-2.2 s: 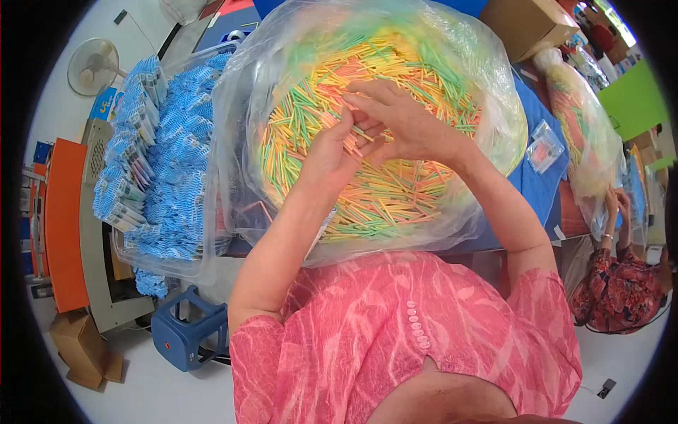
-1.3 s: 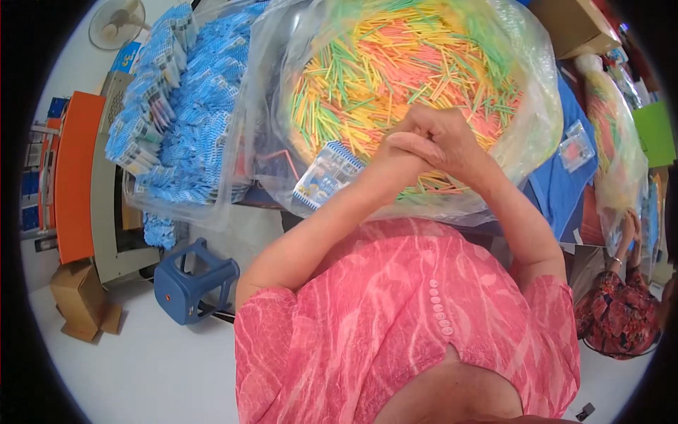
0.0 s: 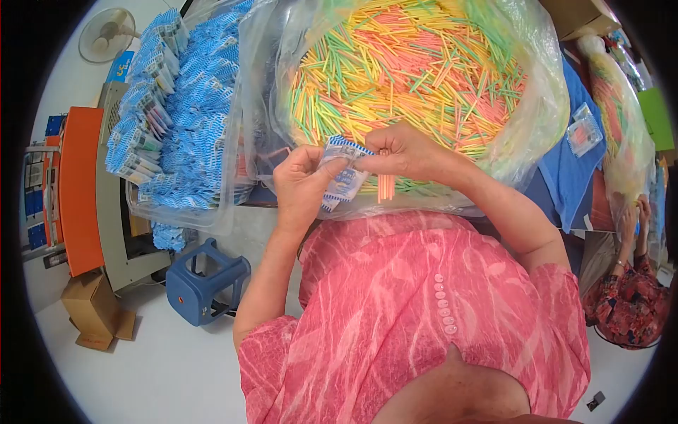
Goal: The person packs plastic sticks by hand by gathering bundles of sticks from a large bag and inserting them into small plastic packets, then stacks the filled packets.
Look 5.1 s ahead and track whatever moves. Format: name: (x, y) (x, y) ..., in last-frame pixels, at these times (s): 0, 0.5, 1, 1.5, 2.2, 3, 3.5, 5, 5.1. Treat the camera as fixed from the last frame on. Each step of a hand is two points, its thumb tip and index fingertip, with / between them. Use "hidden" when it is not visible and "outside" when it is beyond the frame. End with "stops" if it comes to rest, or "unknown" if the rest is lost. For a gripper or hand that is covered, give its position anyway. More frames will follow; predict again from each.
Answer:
bundle of pink sticks: (386, 184) (398, 177) (406, 168) (434, 132) hidden hidden hidden hidden hidden
blue-striped clear packet: (345, 167) (341, 170) (345, 159) (381, 138) (419, 124) (583, 131) stops
blue-striped clear packet: hidden hidden hidden hidden hidden (344, 167) (340, 163) (334, 158) (334, 158)
left hand: (340, 161)/(337, 157) (323, 159)/(320, 148) (335, 149)/(340, 152) (378, 141)/(381, 128) (403, 140)/(405, 139) (327, 166)/(315, 149) (332, 164)/(321, 147) (387, 64)/(392, 79) (389, 71)/(397, 86)
right hand: (362, 167)/(388, 165) (373, 170)/(397, 159) (381, 153)/(409, 150) (416, 87)/(444, 103) (452, 135)/(453, 121) (504, 87)/(506, 78) (415, 64)/(420, 63) (439, 82)/(440, 76) (442, 79)/(448, 76)

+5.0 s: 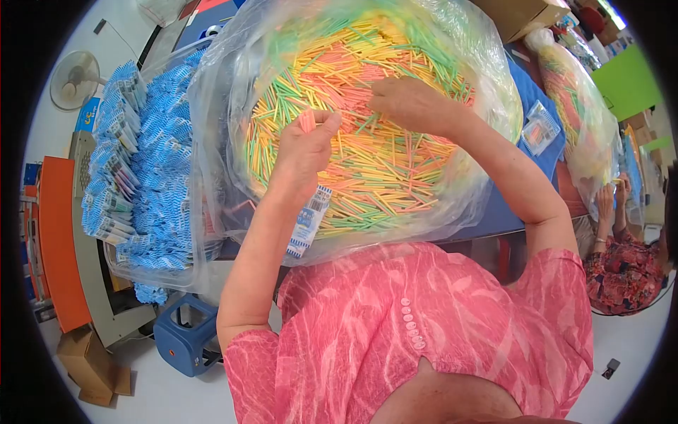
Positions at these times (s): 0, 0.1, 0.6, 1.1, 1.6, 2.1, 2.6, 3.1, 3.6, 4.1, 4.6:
bundle of pink sticks: (308, 122) (314, 125) (355, 125) (359, 162) (369, 183) (379, 202) (363, 208) (360, 224) (391, 208) (398, 167) hidden
blue-striped clear packet: (308, 220) (308, 220) (308, 220) (308, 220) (308, 220) (305, 202) (306, 214) (317, 213) (340, 178) (379, 185) (425, 151)
left hand: (331, 110)/(338, 124) (334, 116)/(344, 129) (370, 113)/(388, 123) (371, 142)/(377, 130) (393, 186)/(397, 179) (332, 214)/(300, 180) (298, 210)/(287, 198) (311, 205)/(308, 199) (327, 185)/(328, 176) (363, 192)/(369, 182) (395, 167)/(398, 165)
right hand: (386, 115)/(387, 110) (389, 112)/(394, 108) (379, 128)/(373, 119) (368, 180)/(339, 136) (372, 221)/(359, 178) (365, 173)/(384, 183) (341, 190)/(364, 190) (334, 214)/(351, 202) (373, 191)/(396, 190) (377, 134)/(410, 143) (432, 160)/(429, 133)

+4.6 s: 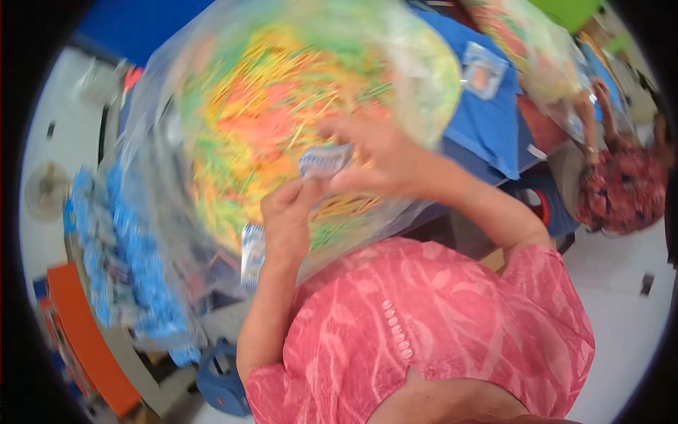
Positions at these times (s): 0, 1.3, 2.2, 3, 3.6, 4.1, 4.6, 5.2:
blue-striped clear packet: (325, 161) (483, 76) stops
bundle of pink sticks: hidden hidden (241, 135) hidden hidden (269, 192) (288, 183) hidden
left hand: (316, 182)/(322, 177) (256, 227)/(236, 214) (256, 137)/(263, 127) (301, 184)/(285, 167) (314, 186)/(314, 173) (283, 181)/(300, 187) (302, 174)/(319, 181) (275, 252)/(243, 237)
right hand: (333, 168)/(322, 140) (262, 135)/(271, 129) (254, 147)/(214, 110) (242, 195)/(253, 185) (266, 170)/(283, 170) (333, 168)/(336, 160) (314, 189)/(313, 176) (310, 206)/(331, 203)

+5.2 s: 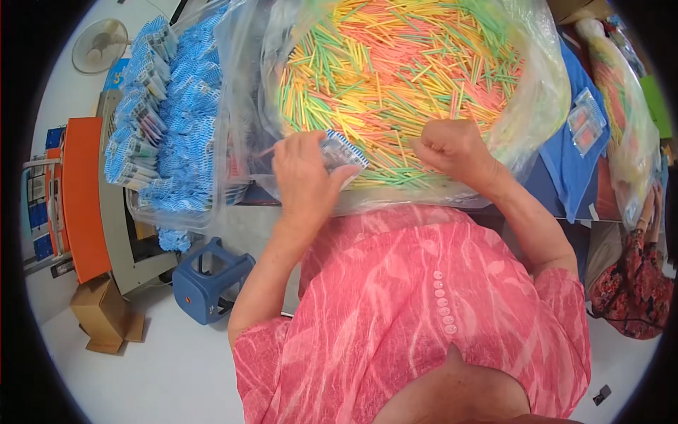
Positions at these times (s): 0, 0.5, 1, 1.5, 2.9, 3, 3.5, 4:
bundle of pink sticks: hidden hidden (392, 178) hidden (453, 99) hidden hidden hidden
blue-striped clear packet: (341, 156) (331, 166) (344, 160) (362, 137) (433, 112) (442, 117) (588, 130) (588, 122)
left hand: (351, 168)/(329, 136) (316, 160)/(301, 148) (339, 150)/(346, 152) (353, 134)/(358, 128) (415, 118)/(423, 120) (428, 117)/(434, 122) (427, 127)/(430, 113) (415, 133)/(421, 124)
right hand: (415, 140)/(437, 148) (400, 143)/(424, 148) (366, 164)/(390, 159) (407, 169)/(427, 170) (456, 108)/(461, 77) (466, 132)/(473, 100) (593, 121)/(598, 113) (439, 9)/(435, 6)

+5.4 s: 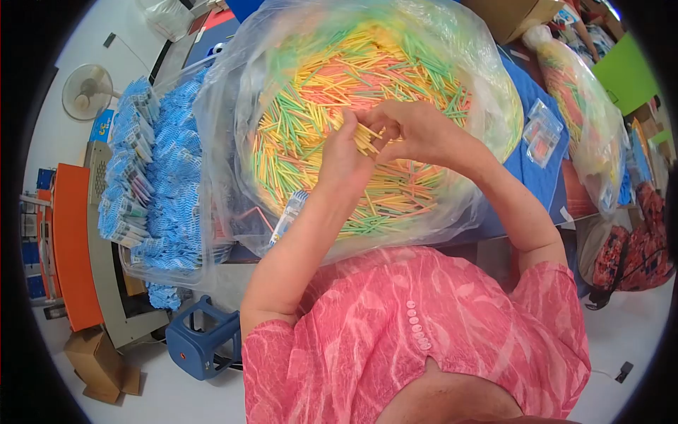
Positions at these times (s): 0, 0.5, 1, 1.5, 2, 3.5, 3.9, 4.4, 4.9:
bundle of yellow sticks: (361, 137) (368, 137) (347, 149) (353, 167) hidden hidden (369, 219) (366, 219) (377, 214)
blue-striped clear packet: (289, 216) (289, 216) (289, 216) (289, 216) (289, 216) (303, 226) (302, 225) (323, 213) (328, 201)
left hand: (347, 108)/(371, 114) (392, 134)/(399, 133) (364, 140)/(375, 144) (367, 152)/(372, 143) (398, 211)/(385, 189) (294, 223)/(282, 213) (277, 214)/(275, 210) (308, 207)/(312, 211) (310, 192)/(315, 195)
right hand: (379, 149)/(374, 124) (387, 138)/(385, 125) (385, 129)/(390, 134) (363, 195)/(334, 144) (353, 198)/(363, 187) (363, 204)/(382, 204) (354, 205)/(374, 202) (341, 209)/(363, 204) (352, 206)/(374, 199)

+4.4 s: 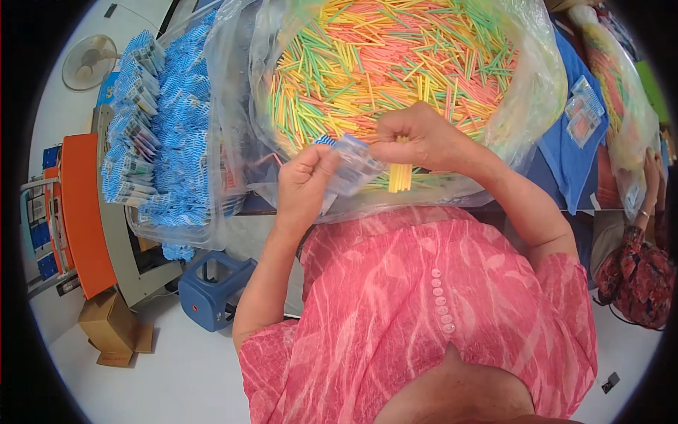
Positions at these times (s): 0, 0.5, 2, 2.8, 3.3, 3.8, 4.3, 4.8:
bundle of yellow sticks: (400, 174) (414, 170) hidden hidden hidden hidden hidden hidden
blue-striped clear packet: (351, 163) (358, 150) (432, 117) (587, 113) stops
bundle of yellow sticks: hidden hidden hidden hidden hidden (443, 67) (433, 94) (408, 87)
left hand: (333, 155)/(337, 159) (336, 138)/(342, 142) (412, 128)/(419, 128) (338, 154)/(327, 139) (397, 138)/(389, 127) (461, 63)/(467, 76) (439, 67)/(451, 85) (421, 53)/(428, 66)
right hand: (373, 160)/(398, 157) (386, 158)/(411, 152) (448, 133)/(452, 117) (440, 94)/(456, 78) (432, 92)/(450, 89) (444, 94)/(452, 94) (444, 101)/(442, 77) (424, 126)/(420, 41)

